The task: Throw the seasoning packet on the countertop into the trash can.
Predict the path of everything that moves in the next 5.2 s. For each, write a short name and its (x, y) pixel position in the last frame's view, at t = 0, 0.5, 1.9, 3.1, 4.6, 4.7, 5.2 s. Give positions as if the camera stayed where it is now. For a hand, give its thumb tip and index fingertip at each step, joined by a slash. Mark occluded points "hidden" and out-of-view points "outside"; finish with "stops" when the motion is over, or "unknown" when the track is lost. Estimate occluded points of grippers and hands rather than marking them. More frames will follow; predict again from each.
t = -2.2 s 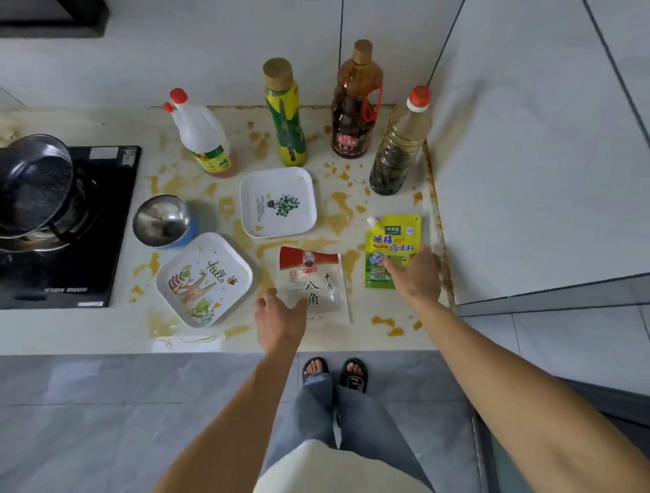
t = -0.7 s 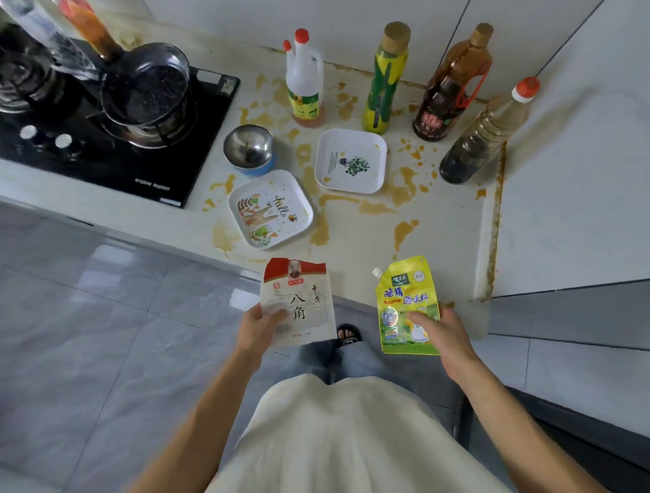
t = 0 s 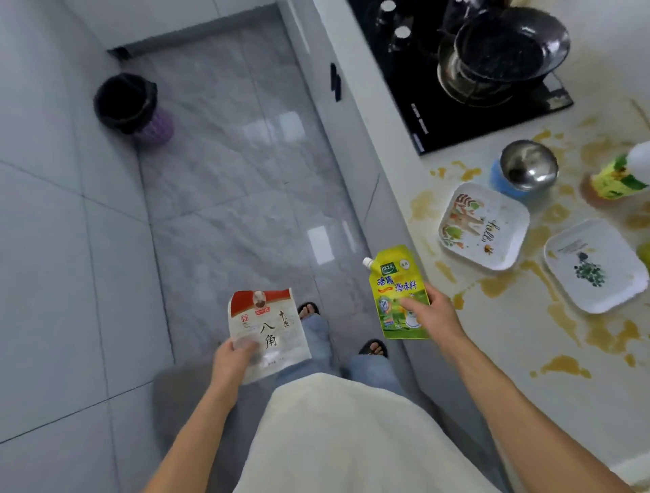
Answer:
red and white star anise packet: (268, 333) (222, 291) (123, 151) (66, 107) (145, 127) stops
yellow-green spouted seasoning pouch: (399, 293) (341, 242) (218, 76) (121, 12) (152, 116) (146, 110) (148, 110)
left hand: (256, 344)/(256, 340) (196, 296)/(197, 289) (85, 126)/(84, 121) (26, 74)/(25, 71) (130, 112)/(130, 117) (126, 110)/(127, 114) (76, 70)/(81, 74)
right hand: (401, 304)/(400, 292) (328, 241)/(328, 238) (190, 55)/(187, 53) outside (140, 97)/(142, 97) (135, 91)/(136, 94) (113, 27)/(115, 35)

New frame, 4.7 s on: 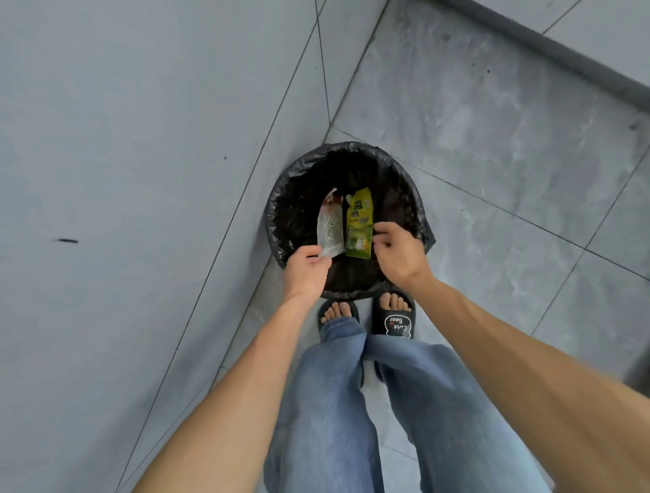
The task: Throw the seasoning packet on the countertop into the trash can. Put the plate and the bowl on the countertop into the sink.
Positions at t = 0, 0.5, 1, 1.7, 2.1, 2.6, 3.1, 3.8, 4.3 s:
left hand: (327, 262)/(322, 251) outside outside unknown
right hand: (381, 243)/(376, 228) outside/(579, 475) unknown

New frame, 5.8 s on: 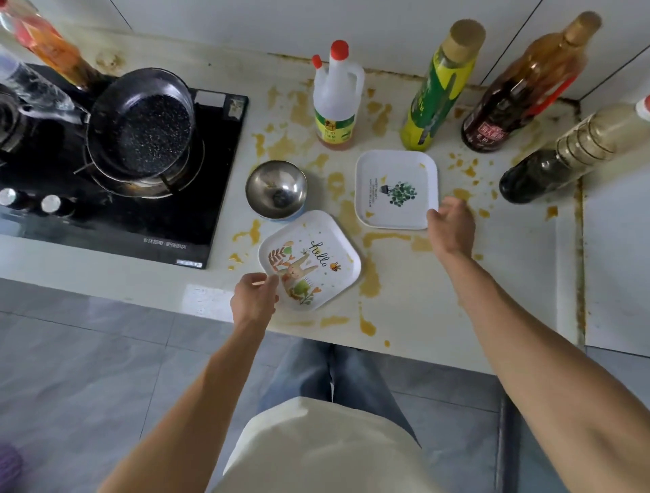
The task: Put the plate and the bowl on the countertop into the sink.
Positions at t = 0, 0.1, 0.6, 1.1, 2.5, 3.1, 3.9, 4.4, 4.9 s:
white square plate with hello rabbit print: (310, 260) (309, 260) (310, 260) (303, 262) (384, 289) (401, 291) (381, 294) (304, 313) (181, 382)
white square plate with green plant print: (396, 190) (396, 190) (395, 190) (401, 205) hidden hidden hidden hidden hidden
steel bowl with blue outside: (276, 190) (276, 190) (276, 190) (276, 190) (276, 190) (277, 188) (231, 300) (201, 454) outside
left hand: (274, 275)/(266, 277) (280, 273)/(269, 276) (281, 274)/(278, 276) (267, 277)/(273, 273) (279, 236)/(281, 238) (279, 213)/(279, 215) (226, 326)/(232, 319) (210, 480)/(213, 469) outside
right hand: (435, 215)/(438, 208) (435, 204)/(442, 200) (436, 194)/(439, 198) (448, 196)/(434, 210) (424, 291)/(415, 287) (439, 301)/(430, 295) (416, 299)/(406, 297) (327, 300)/(323, 303) (169, 372)/(180, 374)

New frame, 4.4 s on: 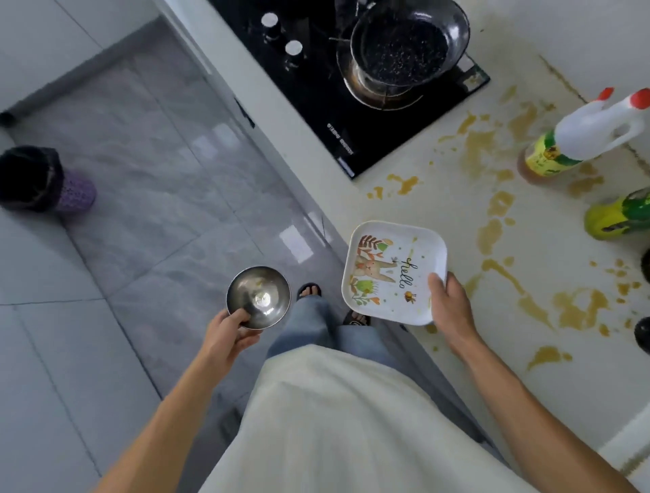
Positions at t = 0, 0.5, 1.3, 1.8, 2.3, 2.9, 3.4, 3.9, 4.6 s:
white square plate with hello rabbit print: (394, 272) (261, 240) (176, 130) (56, 54) (68, 16) outside outside outside outside
steel bowl with blue outside: (258, 297) (162, 334) (61, 203) (11, 185) outside outside outside outside outside
left hand: (248, 318)/(253, 314) (166, 357)/(167, 357) (67, 226)/(70, 226) (19, 207)/(23, 207) outside outside outside outside outside
right hand: (432, 277)/(425, 277) (291, 226)/(290, 234) (203, 117)/(201, 126) (75, 35)/(83, 49) (86, 1)/(99, 19) outside outside outside outside

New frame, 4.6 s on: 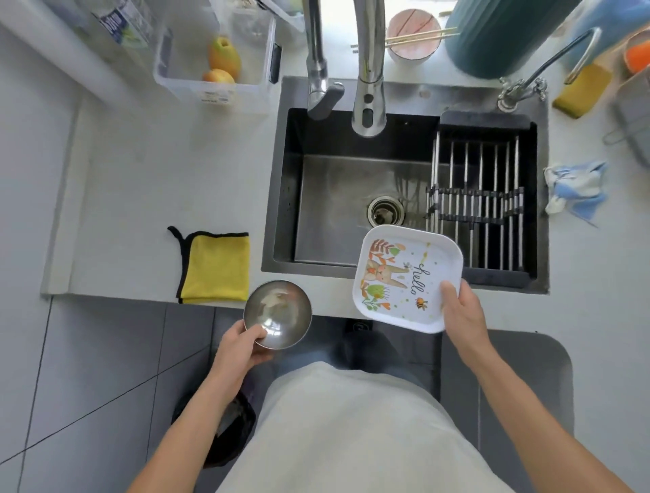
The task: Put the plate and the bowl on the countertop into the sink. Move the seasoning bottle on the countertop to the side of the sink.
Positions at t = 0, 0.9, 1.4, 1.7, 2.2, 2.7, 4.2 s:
white square plate with hello rabbit print: (407, 278) (373, 214) (380, 218) (382, 219) (386, 215) (386, 215) hidden
steel bowl with blue outside: (277, 314) (318, 204) (325, 211) (325, 209) (330, 205) (330, 205) hidden
left hand: (262, 334)/(265, 332) (313, 224)/(314, 220) (323, 223)/(318, 221) (320, 220)/(318, 224) (322, 225)/(324, 226) (299, 294)/(305, 297) (412, 482)/(398, 482)
right hand: (447, 285)/(435, 282) (402, 219)/(396, 222) (409, 218)/(406, 223) (402, 227)/(413, 229) (399, 236)/(394, 231) (443, 298)/(432, 295) outside

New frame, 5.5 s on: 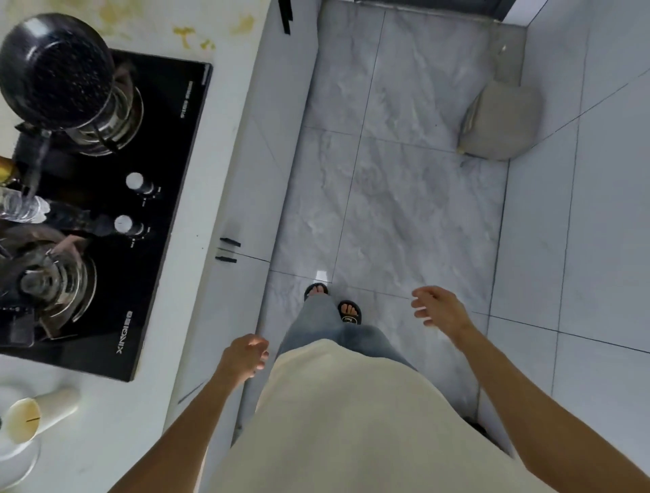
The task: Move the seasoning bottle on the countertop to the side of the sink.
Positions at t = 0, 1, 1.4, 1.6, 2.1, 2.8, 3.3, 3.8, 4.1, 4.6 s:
left hand: (261, 350)/(264, 353) (299, 109)/(301, 120) (290, 135)/(295, 145) (287, 136)/(292, 145) (267, 16)/(272, 25) (276, 20)/(283, 12) outside outside outside outside
right hand: (421, 295)/(414, 298) (448, 149)/(442, 156) (404, 26)/(401, 37) outside/(366, 0) outside outside outside outside outside outside

